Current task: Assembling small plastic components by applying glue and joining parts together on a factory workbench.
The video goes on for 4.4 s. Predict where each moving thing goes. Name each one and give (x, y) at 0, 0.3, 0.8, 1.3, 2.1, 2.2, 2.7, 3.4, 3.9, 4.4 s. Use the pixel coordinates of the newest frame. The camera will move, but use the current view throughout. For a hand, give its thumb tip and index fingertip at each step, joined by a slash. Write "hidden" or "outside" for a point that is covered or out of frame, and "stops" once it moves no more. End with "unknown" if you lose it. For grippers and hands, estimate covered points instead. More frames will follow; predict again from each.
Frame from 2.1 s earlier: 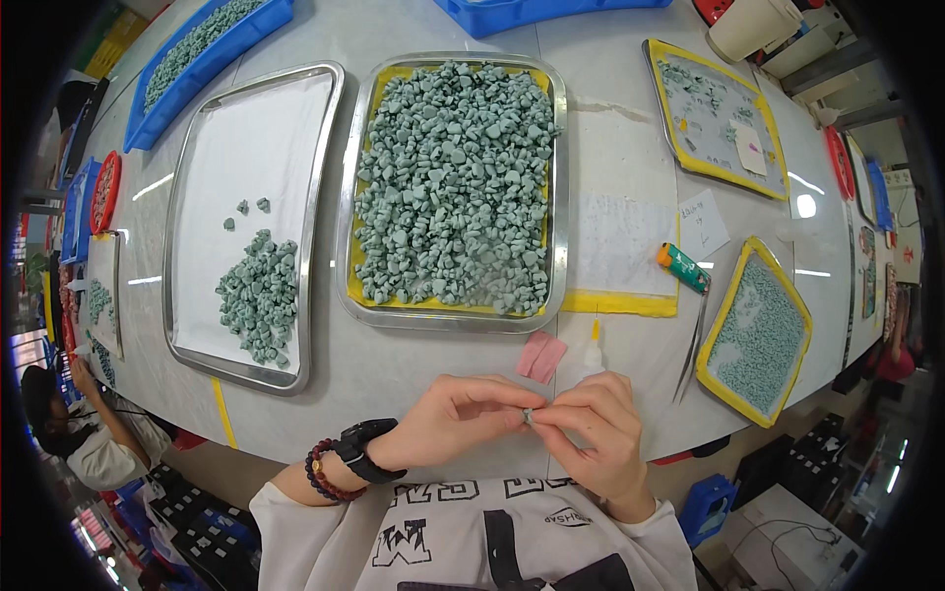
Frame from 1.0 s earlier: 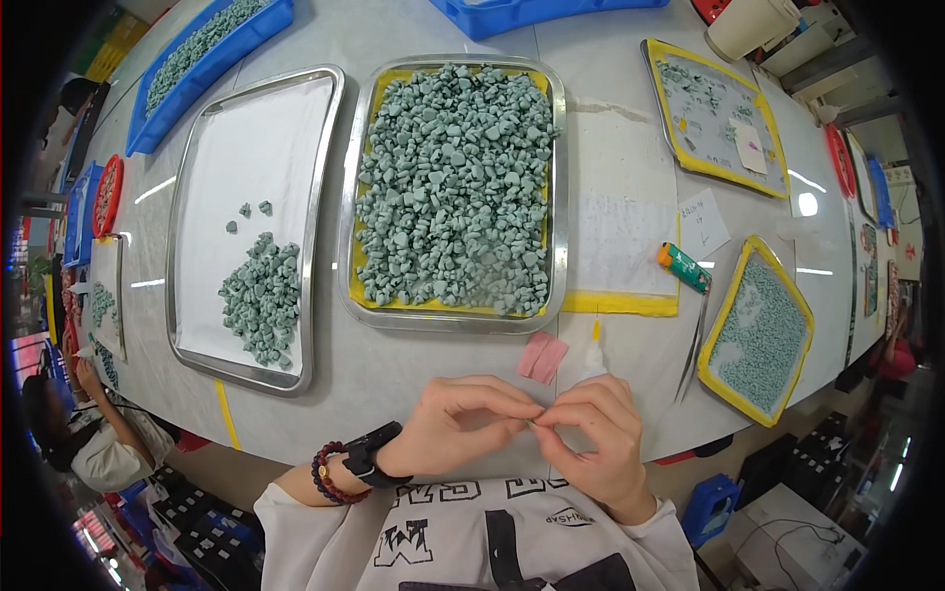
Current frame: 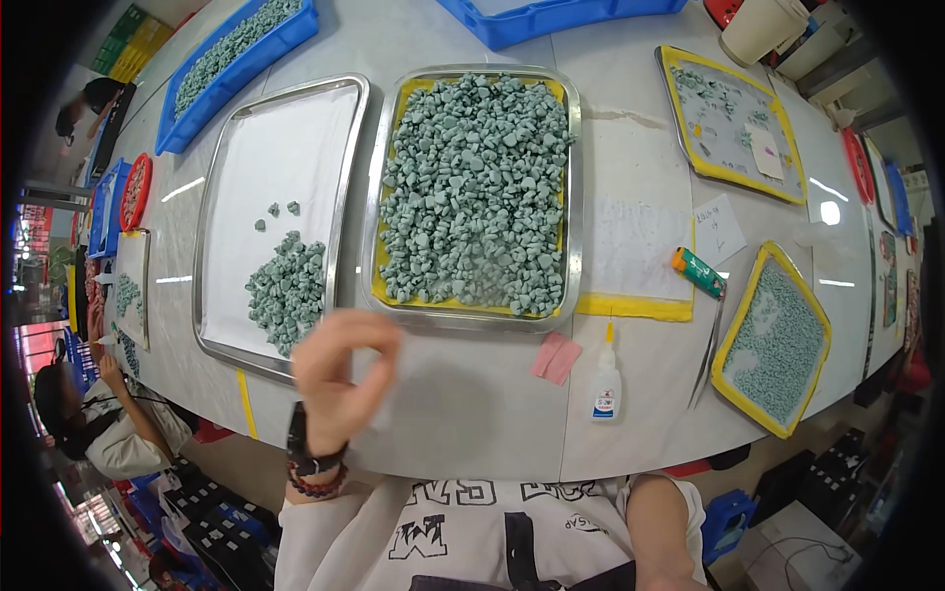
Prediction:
white glue bottle with yellow nozzle: (605, 387) (605, 387) (628, 421) (566, 461) (611, 461) (611, 460) (609, 455) (622, 459) (630, 368) (630, 368)
left hand: (390, 350)/(394, 334) (347, 296)/(349, 280) (403, 298)/(402, 287) (526, 402)/(547, 387) (519, 399)/(537, 380) (520, 400)/(539, 380) (519, 403)/(539, 380) (518, 401)/(536, 382) (511, 401)/(525, 383) unknown

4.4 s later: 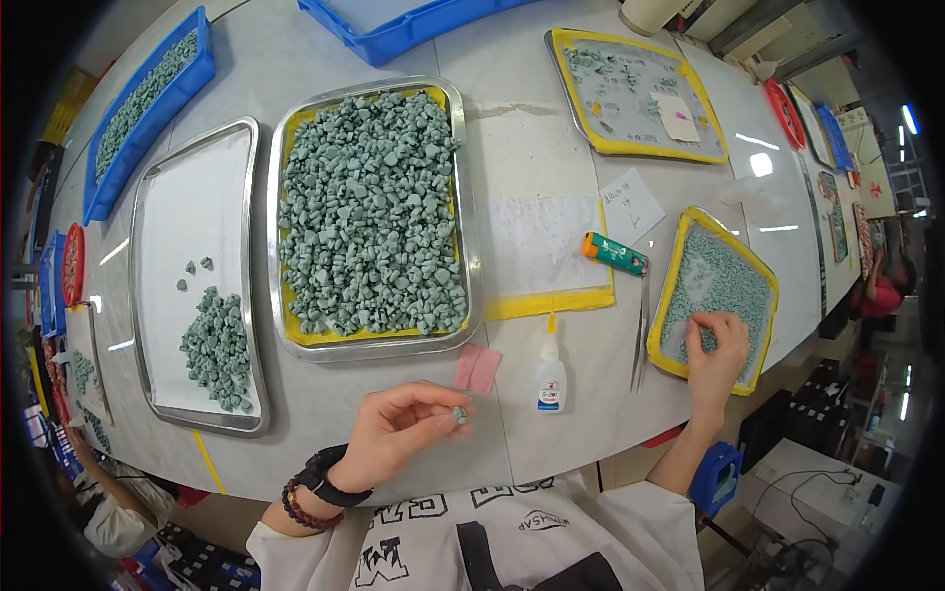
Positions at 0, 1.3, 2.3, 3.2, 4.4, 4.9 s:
small gray-green plastic component: hidden (471, 425) (482, 442) (483, 439) (476, 429) (475, 432)
right hand: (696, 327)/(699, 322) (574, 411)/(576, 408) (507, 430)/(502, 424) (501, 426)/(500, 420) (496, 440)/(494, 431) (489, 436)/(488, 430)

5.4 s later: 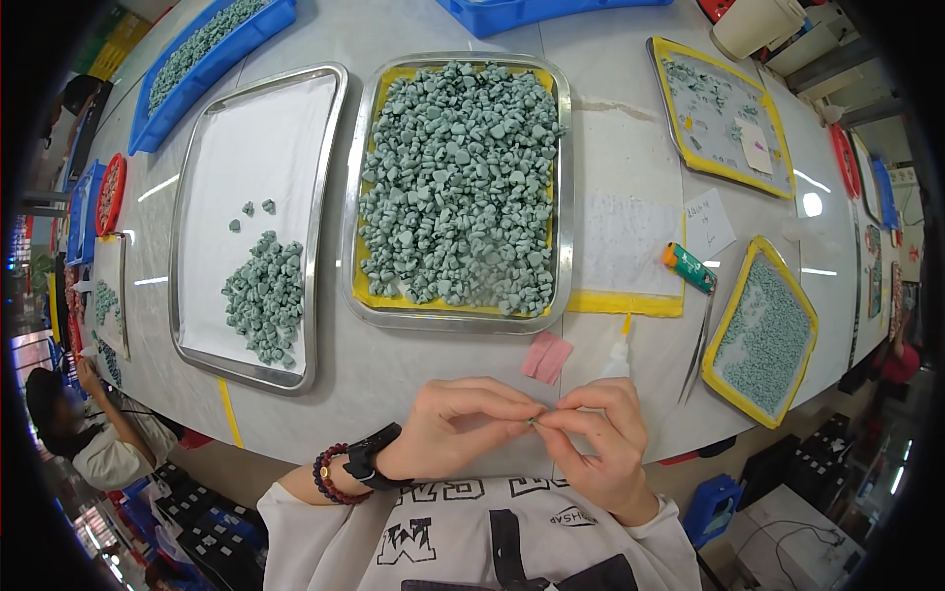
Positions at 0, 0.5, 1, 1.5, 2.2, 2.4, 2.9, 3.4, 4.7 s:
white glue bottle with yellow nozzle: (619, 361) (619, 361) (619, 361) (619, 361) (660, 444) (677, 424) (632, 467) (614, 462) (612, 377)
small gray-green plastic component: hidden hidden hidden hidden hidden (415, 280) (528, 398) (526, 397) (519, 402)
left hand: (516, 427)/(535, 413) (519, 427)/(539, 407) (516, 427)/(534, 408) (507, 425)/(526, 408) (410, 298)/(416, 269) (408, 295)/(414, 268) (512, 411)/(532, 380) (514, 411)/(530, 384) (507, 413)/(518, 392)
right hand: (548, 425)/(553, 419) (552, 424)/(555, 417) (550, 422)/(550, 416) (608, 400)/(640, 341) (603, 437)/(649, 392) (639, 429)/(669, 375) (644, 506)/(592, 419) (603, 481)/(557, 423) (738, 365)/(743, 357)

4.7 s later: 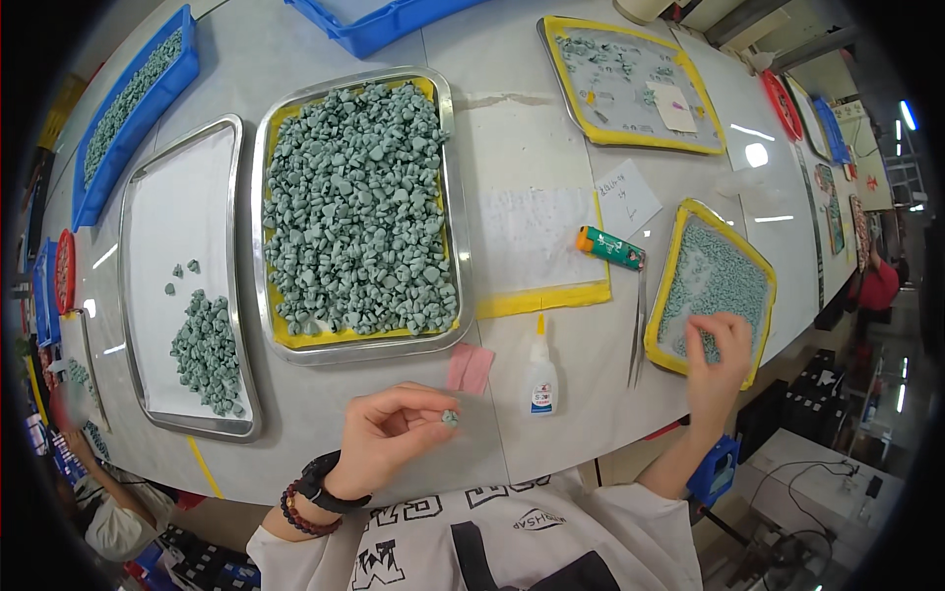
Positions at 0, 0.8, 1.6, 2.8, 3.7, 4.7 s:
small gray-green plastic component: (449, 417) (476, 436) (477, 439) (477, 432) (475, 437) (468, 430)
left hand: (440, 429)/(445, 407) (459, 447)/(472, 429) (462, 449)/(477, 427) (470, 448)/(482, 423) (466, 447)/(472, 425) (459, 441)/(465, 421)
right hand: (685, 336)/(688, 327) (643, 363)/(651, 361) (674, 351)/(681, 348) (505, 433)/(507, 434) (497, 431)/(498, 436) (488, 436)/(481, 428)

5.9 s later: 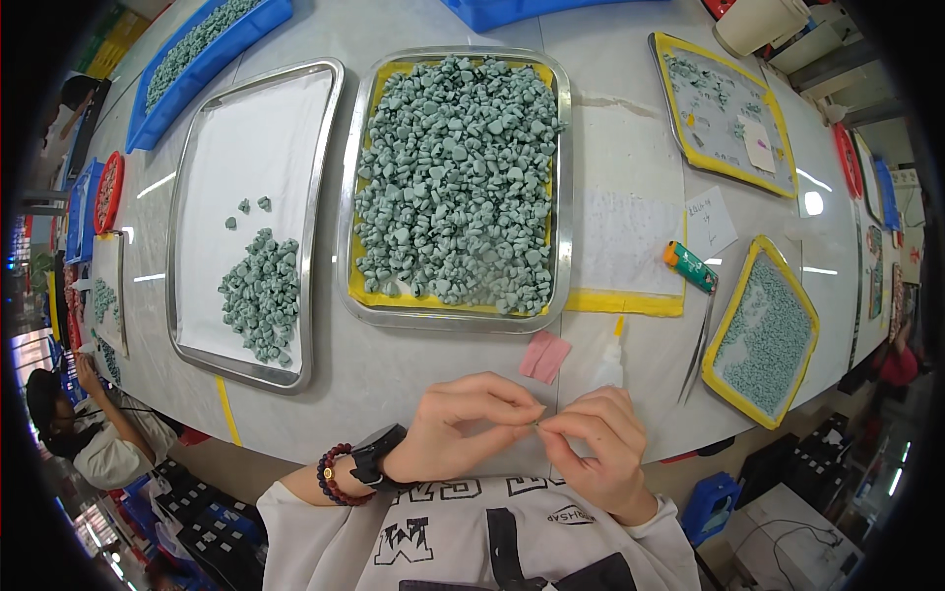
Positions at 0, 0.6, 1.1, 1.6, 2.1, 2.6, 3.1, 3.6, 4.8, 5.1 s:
white glue bottle with yellow nozzle: (610, 368) (610, 368) (610, 368) (610, 368) (610, 368) (610, 368) (610, 368) (610, 368) (607, 380) (632, 423)
small gray-green plastic component: (536, 424) (534, 430) (535, 436) (535, 435) (535, 435) (536, 444) (534, 438) (537, 431) hidden hidden
left hand: (518, 431)/(534, 416) (521, 438)/(538, 423) (522, 447)/(542, 429) (521, 444)/(541, 429) (524, 444)/(544, 426) (523, 453)/(546, 438) (522, 448)/(544, 433) (518, 434)/(540, 422) (317, 313)/(319, 289) (380, 295)/(393, 275)
right hand: (548, 428)/(553, 424) (546, 430)/(552, 429) (547, 434)/(553, 436) (550, 437)/(557, 434) (550, 442)/(557, 438) (560, 452)/(554, 444) (553, 445)/(555, 442) (550, 435)/(555, 429) (583, 410)/(609, 363) (573, 441)/(633, 389)

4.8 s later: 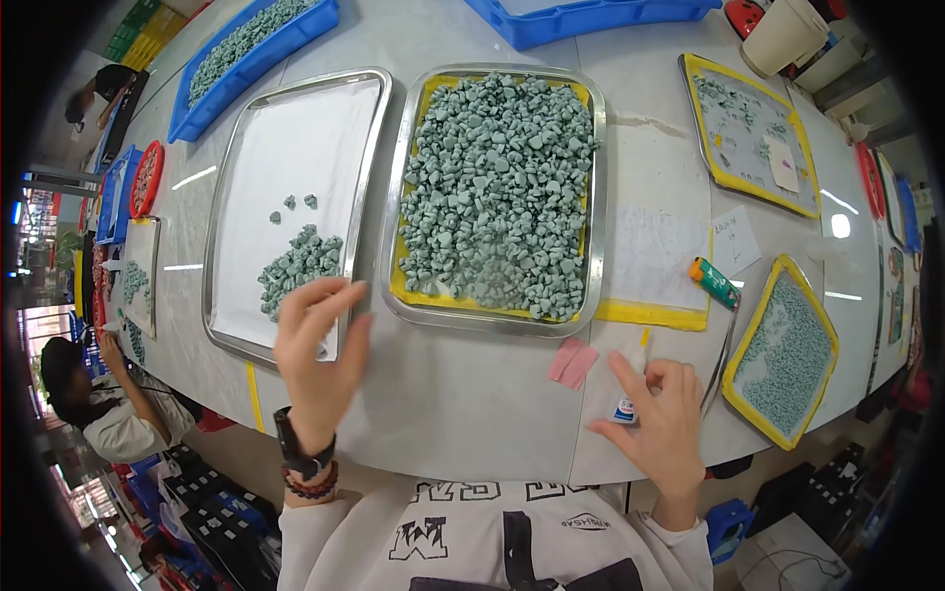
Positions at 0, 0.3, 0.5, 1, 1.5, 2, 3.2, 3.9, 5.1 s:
white glue bottle with yellow nozzle: (629, 390) (651, 430) (698, 461) (634, 474) (628, 472) (624, 470) (629, 390) stops
small gray-green plastic component: hidden hidden hidden (546, 400) (549, 403) (547, 404) (545, 423) (551, 429) (559, 443)
left hand: (355, 309)/(360, 286) (417, 296)/(431, 278) (461, 332)/(472, 319) (531, 407)/(552, 383) (536, 414)/(558, 390) (536, 415)/(556, 390) (534, 429)/(547, 408) (536, 440)/(553, 417) (543, 453)/(566, 431)
right hand: (604, 419)/(632, 373) (594, 447)/(653, 397) (639, 472)/(688, 417) (627, 509)/(594, 436) (617, 493)/(586, 432) (613, 484)/(585, 430) (762, 370)/(768, 365) (762, 365)/(766, 362) (598, 441)/(600, 438)

